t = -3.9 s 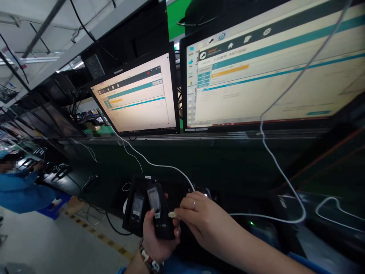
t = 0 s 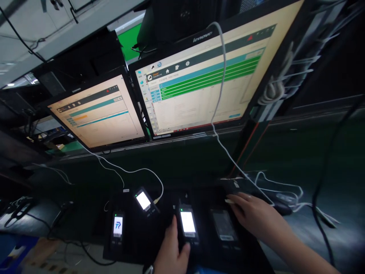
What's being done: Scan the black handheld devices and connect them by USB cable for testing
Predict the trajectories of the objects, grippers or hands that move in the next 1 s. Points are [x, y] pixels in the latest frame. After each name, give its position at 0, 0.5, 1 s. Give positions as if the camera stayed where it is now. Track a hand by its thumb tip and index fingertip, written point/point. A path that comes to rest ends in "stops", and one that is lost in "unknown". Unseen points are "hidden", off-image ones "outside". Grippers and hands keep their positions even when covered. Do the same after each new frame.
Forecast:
long white USB cable: [217, 136] [217, 138] [193, 136]
right hand: [231, 200]/[226, 198] [237, 205]/[230, 196] [169, 202]/[157, 201]

